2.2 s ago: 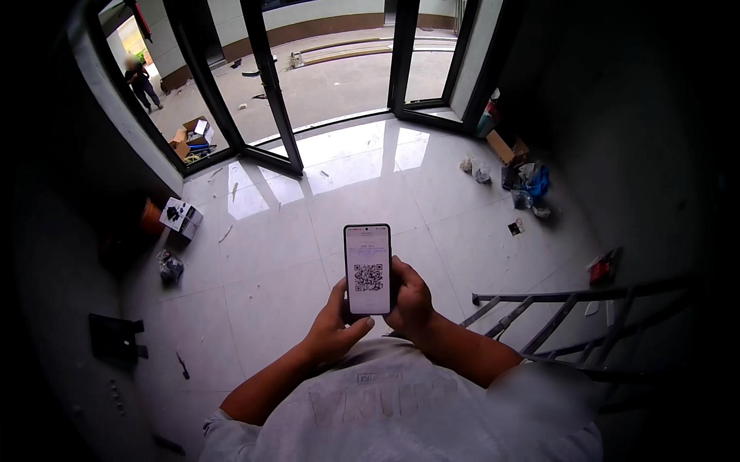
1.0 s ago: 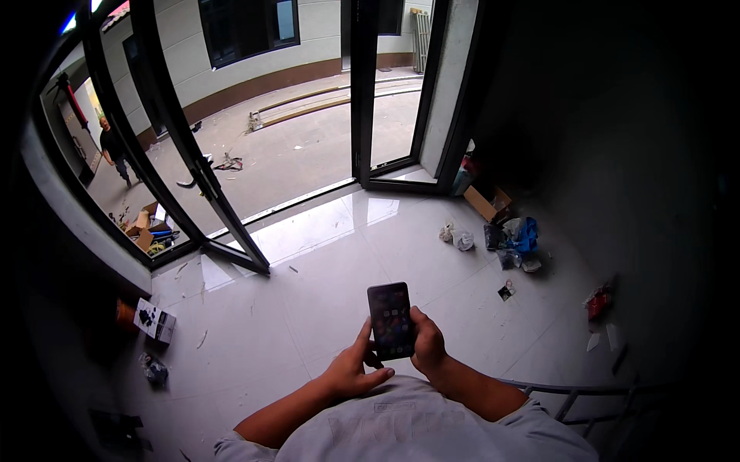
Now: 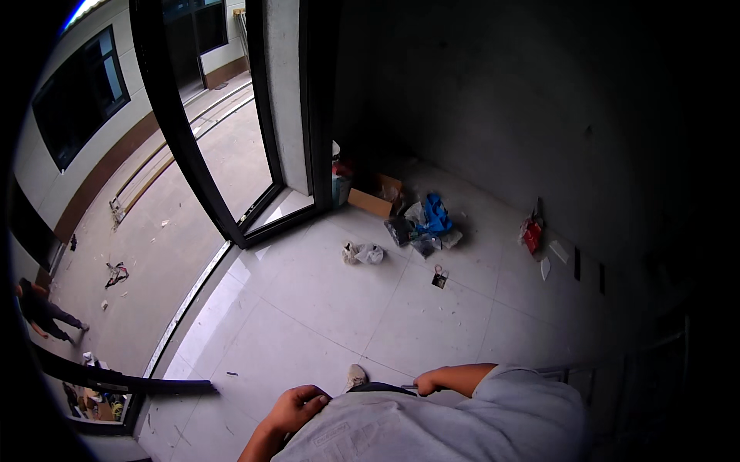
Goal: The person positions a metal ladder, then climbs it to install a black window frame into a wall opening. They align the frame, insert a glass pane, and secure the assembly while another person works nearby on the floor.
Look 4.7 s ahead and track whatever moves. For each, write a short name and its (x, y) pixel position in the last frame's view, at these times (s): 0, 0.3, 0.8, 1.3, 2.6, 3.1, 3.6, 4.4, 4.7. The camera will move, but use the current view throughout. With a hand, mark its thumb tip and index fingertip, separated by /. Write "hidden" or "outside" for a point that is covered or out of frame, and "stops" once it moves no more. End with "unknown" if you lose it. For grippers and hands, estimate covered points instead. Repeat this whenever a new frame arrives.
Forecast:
black smartphone: (366, 401) (376, 397) (388, 391) hidden hidden hidden hidden hidden hidden
left hand: (324, 399)/(326, 400) (282, 379)/(293, 388) (278, 376)/(281, 381) (276, 365)/(276, 367) (287, 412)/(290, 422) (266, 404)/(269, 411) (251, 390)/(256, 398) (254, 397)/(263, 404) (271, 412)/(280, 419)
right hand: (423, 394)/(416, 392) (420, 411)/(403, 404) (391, 403)/(384, 397) (391, 411)/(386, 408) (358, 338)/(364, 337) (337, 301)/(341, 303) (340, 233)/(341, 236) (269, 247)/(268, 248) (257, 276)/(256, 277)

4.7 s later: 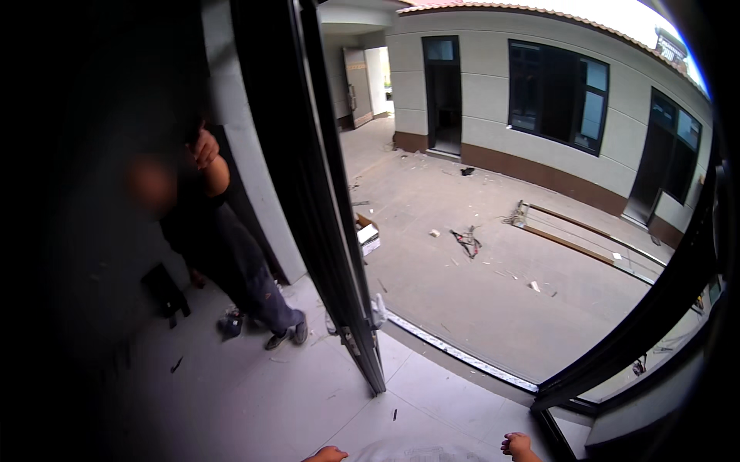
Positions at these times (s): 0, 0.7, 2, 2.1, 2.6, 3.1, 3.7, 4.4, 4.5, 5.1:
left hand: (352, 454)/(344, 457) (406, 411)/(415, 410) outside outside outside (435, 444)/(435, 444) (372, 427)/(369, 427) outside outside outside
right hand: (507, 439)/(505, 436) (492, 457)/(490, 461) (497, 460)/(493, 461) outside (505, 458)/(506, 460) (511, 444)/(509, 446) outside outside unknown

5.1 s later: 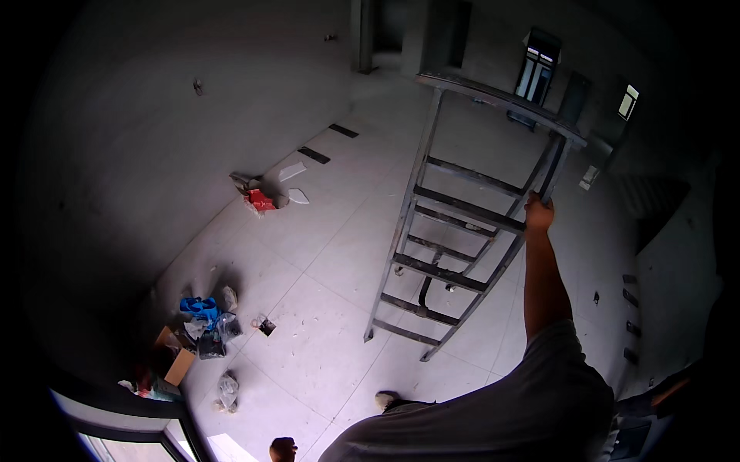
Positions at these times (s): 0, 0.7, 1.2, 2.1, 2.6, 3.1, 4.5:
gray metal stepladder: (468, 219) (467, 207) (434, 238) (362, 253) (283, 305) (237, 312) (229, 319)
left hand: (293, 443)/(293, 443) (333, 371)/(331, 366) (362, 371)/(356, 372) outside outside outside (100, 396)/(100, 405)
right hand: (530, 191)/(534, 192) (582, 204)/(570, 200) (477, 240)/(467, 248) (393, 250)/(386, 259) (271, 321)/(267, 328) (206, 314)/(206, 321) (212, 331)/(214, 325)

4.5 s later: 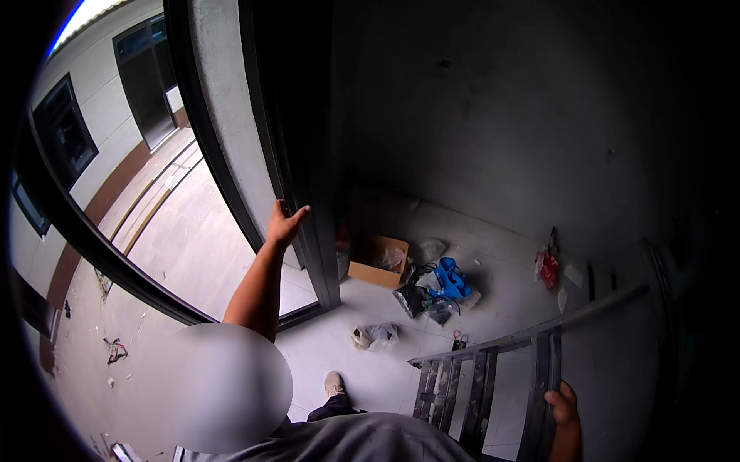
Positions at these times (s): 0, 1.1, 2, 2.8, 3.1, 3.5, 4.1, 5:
gray metal stepladder: (532, 375) (524, 332) (512, 365) (344, 314) (299, 279) (273, 239) (267, 245) (247, 324)
black-framed door leaf: (191, 185) hidden (227, 405) stops
left hand: (307, 209)/(285, 204) outside (347, 425)/(342, 420) (360, 419)/(379, 425) (297, 373)/(314, 375) (256, 316)/(268, 324) (253, 340)/(263, 345) (351, 446)/(355, 449)
right hand: (549, 392)/(543, 382) (545, 363)/(535, 360) (533, 400)/(519, 385) (326, 372)/(321, 360) (269, 302)/(274, 295) (255, 239)/(260, 237) (344, 218)/(343, 221) (441, 410)/(447, 412)

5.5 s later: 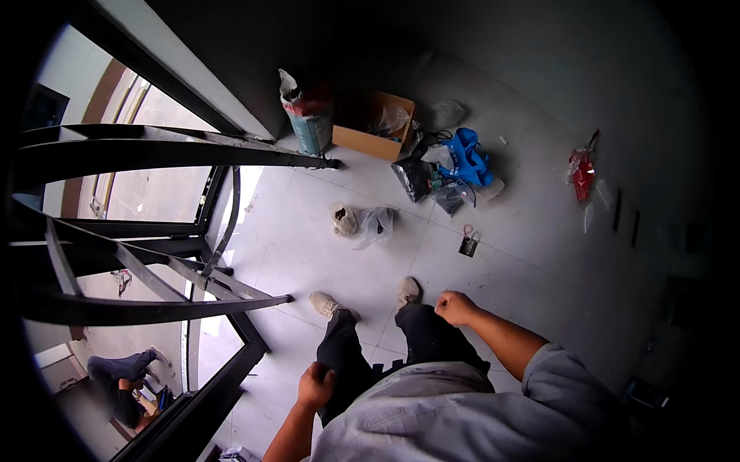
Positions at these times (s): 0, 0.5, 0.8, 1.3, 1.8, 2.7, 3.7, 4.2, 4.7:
bunch of black plastic shims: hidden hidden hidden hidden hidden (354, 282) (367, 303) (375, 293) (364, 280)
left hand: (334, 374)/(326, 370) (306, 344)/(293, 332) (308, 341)/(294, 334) (316, 345)/(300, 342) (317, 349)/(302, 346) (345, 269)/(356, 271) (364, 290)/(369, 294) (371, 281)/(377, 284) (351, 270)/(368, 270)
right hand: (436, 308)/(438, 307) (378, 232)/(379, 232) (379, 233)/(392, 221) (381, 223)/(380, 212) (380, 225)/(380, 223) (371, 241)/(365, 239) (381, 223)/(384, 217) (388, 228)/(386, 225) (375, 234)/(369, 229)

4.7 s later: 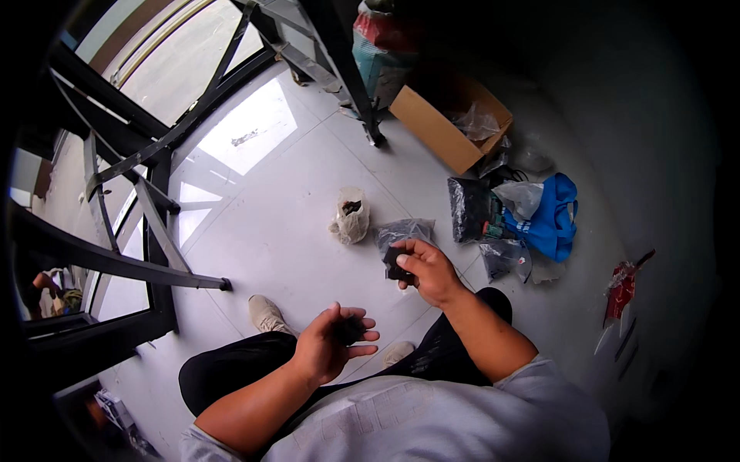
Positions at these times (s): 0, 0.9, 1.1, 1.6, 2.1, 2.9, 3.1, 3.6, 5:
beige plastic bag of spacers: (350, 216) (350, 216) (349, 217) (359, 251) stops
bunch of black plastic shims: (347, 330) (330, 348) (331, 357) (330, 365) (334, 375) (343, 378) (342, 369) (344, 341) (354, 361)
small dark spacer pieces: hidden hidden hidden hidden hidden (395, 240) (390, 242) (379, 276) (391, 261)
left hand: (333, 303)/(361, 315) (311, 320)/(342, 328) (313, 333)/(343, 340) (315, 341)/(346, 348) (323, 353)/(349, 359) (340, 352)/(361, 359) (339, 342)/(358, 351) (345, 313)/(356, 318) (357, 336)/(366, 338)
right hand: (400, 261)/(393, 249) (360, 212)/(354, 206) (357, 219)/(351, 214) (369, 249)/(366, 248) (364, 252)/(366, 236) (392, 239)/(388, 238) (390, 241)/(382, 239) (380, 270)/(370, 269) (400, 233)/(381, 241)

